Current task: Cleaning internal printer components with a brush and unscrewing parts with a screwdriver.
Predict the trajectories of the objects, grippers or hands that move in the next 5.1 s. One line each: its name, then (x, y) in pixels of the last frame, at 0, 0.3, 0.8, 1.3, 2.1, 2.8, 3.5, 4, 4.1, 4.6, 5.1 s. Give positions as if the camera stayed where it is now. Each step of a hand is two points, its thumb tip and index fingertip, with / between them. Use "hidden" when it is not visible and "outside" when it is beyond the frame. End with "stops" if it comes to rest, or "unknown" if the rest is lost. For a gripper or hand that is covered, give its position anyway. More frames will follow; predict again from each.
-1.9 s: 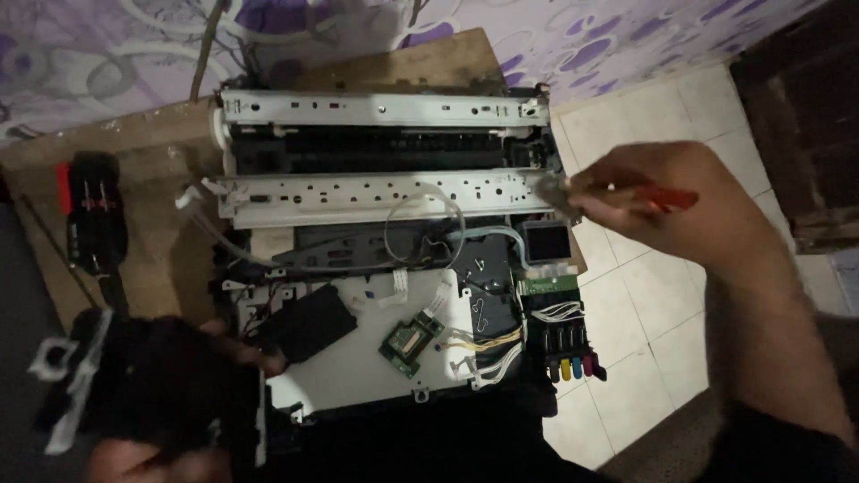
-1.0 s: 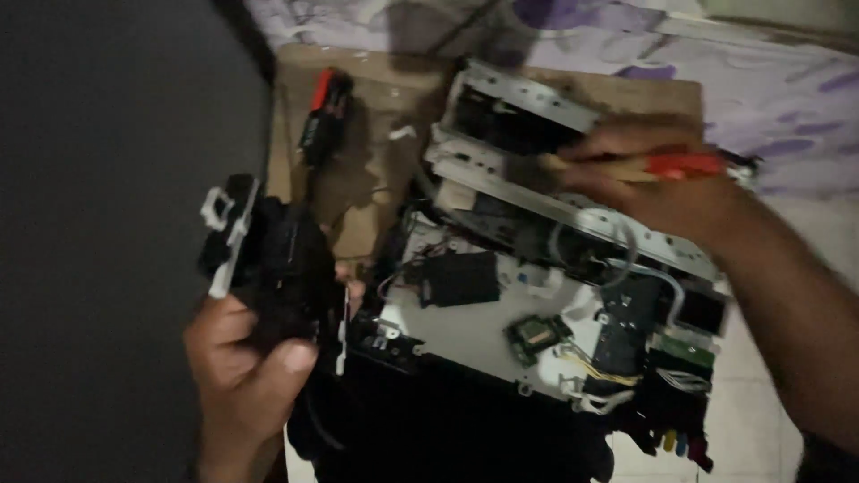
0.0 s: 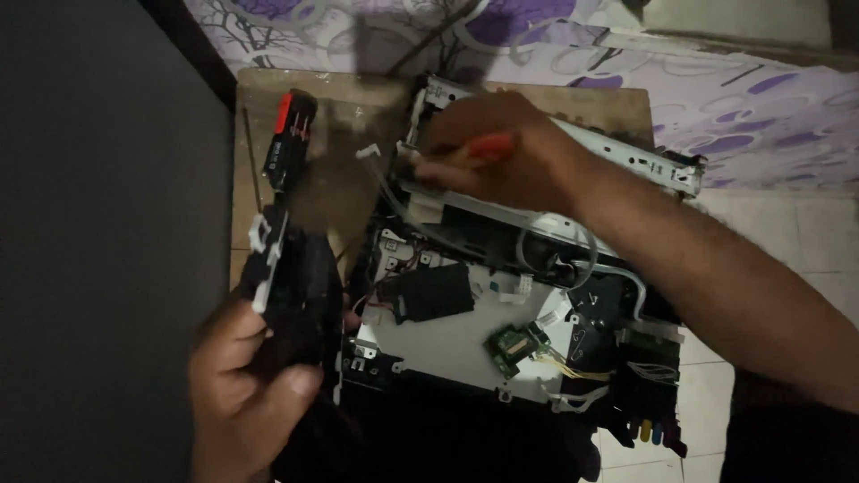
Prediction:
paintbrush with red-tipped wooden handle: (456, 157) (488, 143) (468, 131) (508, 132) (548, 161) (528, 165) (560, 171) (857, 328) (853, 344) (813, 341) (822, 341)
black plastic printer carriage assembly: (298, 295) (300, 304) (285, 292) (289, 285) (275, 294) (293, 294) (275, 297) (515, 175) (556, 168) (672, 178) (651, 186)
left hand: (308, 377)/(318, 300) (309, 386)/(324, 309) (303, 383)/(318, 307) (303, 378)/(320, 297) (293, 378)/(308, 304) (299, 393)/(322, 313) (283, 388)/(292, 315) (511, 230)/(497, 157) (545, 215)/(522, 156) (667, 214)/(636, 194) (649, 227)/(629, 184)
right hand: (431, 171)/(439, 164) (457, 177)/(462, 172) (430, 165)/(433, 158) (468, 166)/(474, 163) (515, 191)/(536, 188) (500, 185)/(508, 182) (530, 196)/(536, 193) outside outside (769, 313)/(754, 291) (782, 310)/(764, 291)

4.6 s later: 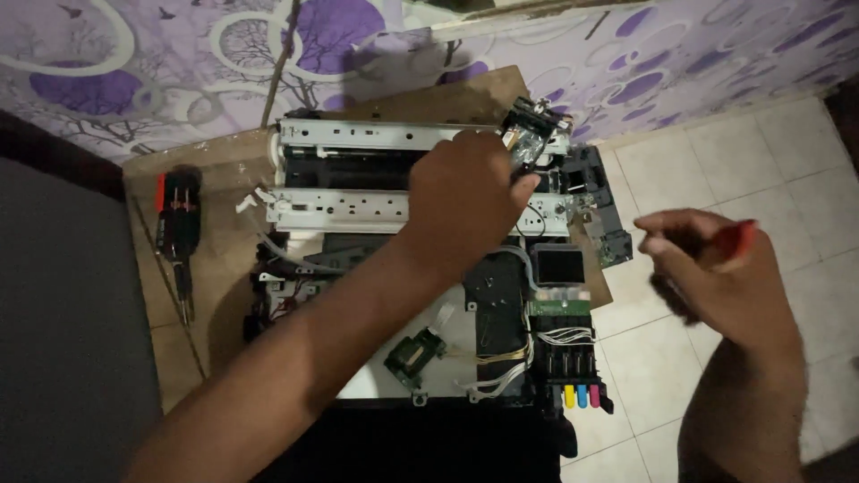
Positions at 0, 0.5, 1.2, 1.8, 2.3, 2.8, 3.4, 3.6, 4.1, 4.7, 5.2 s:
paintbrush with red-tipped wooden handle: (705, 266) (712, 264) (704, 286) (632, 416) (621, 391) (610, 367) (574, 371) (599, 362) (629, 296) (622, 235) (546, 149)
black plastic printer carriage assembly: (526, 141) (516, 154) (500, 162) (299, 136) stops
opened printer chassis: (419, 262) (419, 262) (419, 262) (419, 262) (419, 262) (419, 262) (419, 262) (466, 238) (453, 231) (458, 240) (386, 224)
left hand: (525, 178)/(491, 166) (529, 193)/(492, 157) (522, 190)/(480, 164) (369, 104)/(369, 84) (337, 120)/(341, 106) (326, 113)/(331, 100) (334, 106)/(332, 84) (337, 121)/(341, 101) (309, 161)/(305, 163) (307, 255)/(306, 273) (243, 324)/(251, 319)
right hand: (658, 248)/(645, 229) (668, 242)/(655, 227) (661, 272)/(647, 248) (619, 412)/(594, 425) (553, 397)/(540, 398) (613, 312)/(596, 319) (557, 351)/(545, 346) (578, 347)/(575, 356) (599, 273)/(606, 283) (593, 209)/(598, 220) (520, 144)/(518, 147)

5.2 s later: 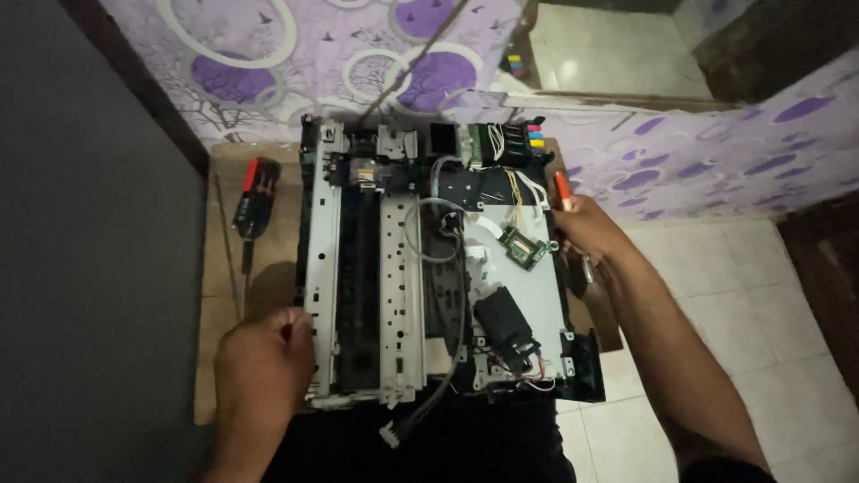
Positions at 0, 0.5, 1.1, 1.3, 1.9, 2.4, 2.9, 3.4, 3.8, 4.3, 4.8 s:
paintbrush with red-tipped wooden handle: (572, 228) (573, 217) (572, 270) (572, 286) (538, 279) (483, 276) stops
opened printer chassis: (436, 264) (427, 248) (411, 256) stops
left hand: (301, 328)/(304, 326) (302, 326)/(304, 331) (196, 318)/(193, 281) (180, 330)/(185, 287) (241, 333)/(202, 293) (248, 329)/(211, 295) (242, 321)/(216, 295) (241, 322)/(213, 295) (242, 315)/(207, 290) (240, 310)/(211, 295) (224, 304)/(205, 291)
right hand: (551, 220)/(548, 221) (557, 216)/(552, 216) (556, 212)/(537, 203) (544, 241)/(527, 223) (503, 253)/(495, 210) (475, 279)/(469, 223) (619, 263)/(613, 246) (593, 272)/(577, 264) (624, 280)/(589, 267) (608, 261)/(578, 254) (605, 272)/(582, 265)

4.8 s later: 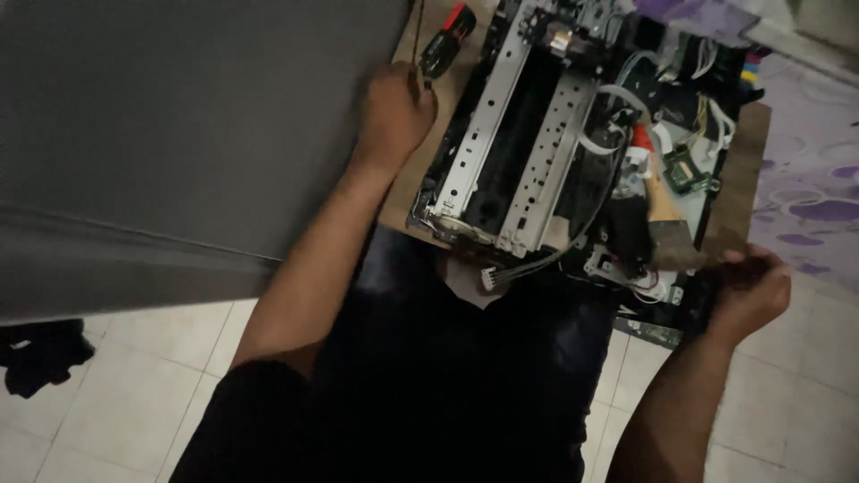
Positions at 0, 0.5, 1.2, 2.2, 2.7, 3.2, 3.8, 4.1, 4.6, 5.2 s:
black and red multi-bit screwdriver: (446, 43) (446, 43) (449, 23) (480, 216) (490, 221) (424, 295) (387, 277) (349, 283) (372, 305) (367, 299)
left hand: (424, 93)/(416, 74) (404, 125)/(412, 117) (449, 50)/(431, 37) (454, 240)/(473, 194) (481, 262)/(495, 219) (440, 330)/(434, 279) (407, 301)/(400, 275) (358, 300)/(355, 268) (380, 330)/(385, 300) (379, 315)/(379, 300)
right hand: (782, 268)/(757, 251) (784, 276)/(762, 260) (772, 286)/(761, 273) (435, 316)/(482, 271) (484, 236)/(507, 168) (436, 312)/(453, 303) (406, 276)/(406, 277) (459, 248)/(453, 252) (419, 236)/(416, 232) (387, 251)/(375, 257)

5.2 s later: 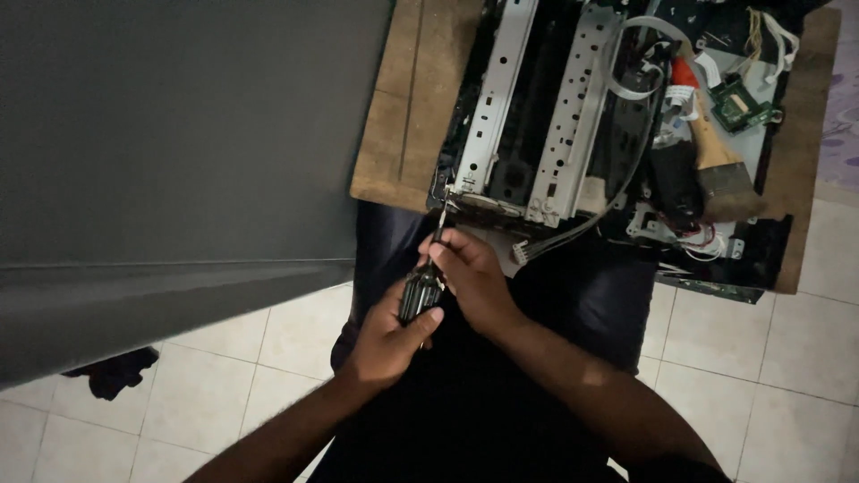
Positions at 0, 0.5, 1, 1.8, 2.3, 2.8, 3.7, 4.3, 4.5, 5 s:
black and red multi-bit screwdriver: (420, 298) (422, 295) (419, 304) (420, 300) (424, 321) (433, 316) (437, 327) (435, 336) (432, 335) (431, 329)
left hand: (435, 312)/(431, 296) (442, 305)/(435, 296) (434, 299)/(436, 299) (435, 312)/(432, 303) (418, 307)/(456, 305) (448, 338)/(452, 313) (440, 329)/(461, 311) (434, 326)/(457, 317) (427, 318)/(463, 315) (435, 328)/(445, 318)
right hand: (433, 245)/(421, 253) (438, 243)/(423, 249) (439, 243)/(415, 240) (435, 243)/(426, 247) (441, 250)/(424, 250) (440, 268)/(440, 270) (452, 268)/(446, 270) (454, 269)/(430, 264) (451, 271)/(435, 268) (457, 265)/(444, 257)

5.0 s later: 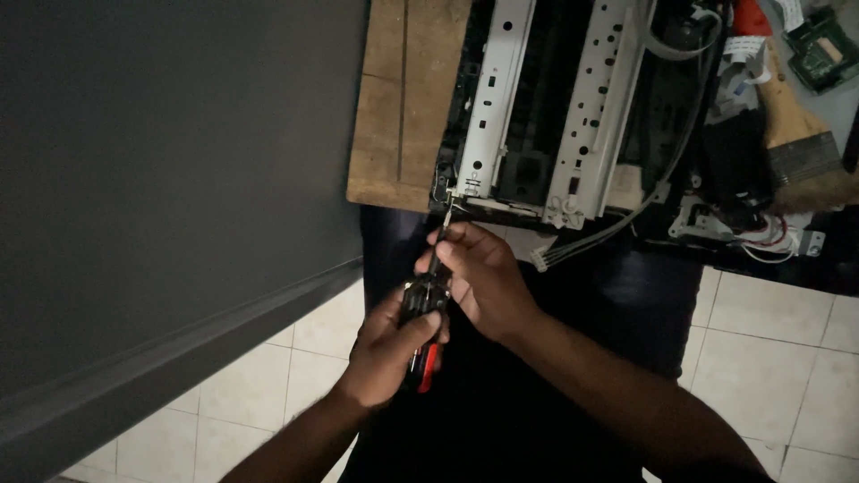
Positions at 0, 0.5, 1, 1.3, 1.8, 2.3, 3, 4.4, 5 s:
left hand: (429, 320)/(441, 304) (444, 328)/(425, 285) (442, 342)/(416, 285) (435, 327)/(440, 298) (435, 326)/(438, 297) (429, 322)/(454, 291) (436, 323)/(435, 294) (423, 310)/(461, 306) (445, 349)/(447, 303)
right hand: (444, 250)/(431, 239) (443, 250)/(431, 246) (448, 248)/(432, 248) (450, 247)/(434, 247) (452, 255)/(423, 247) (453, 255)/(429, 255) (444, 256)/(441, 262) (448, 259)/(429, 265) (445, 261)/(432, 271)

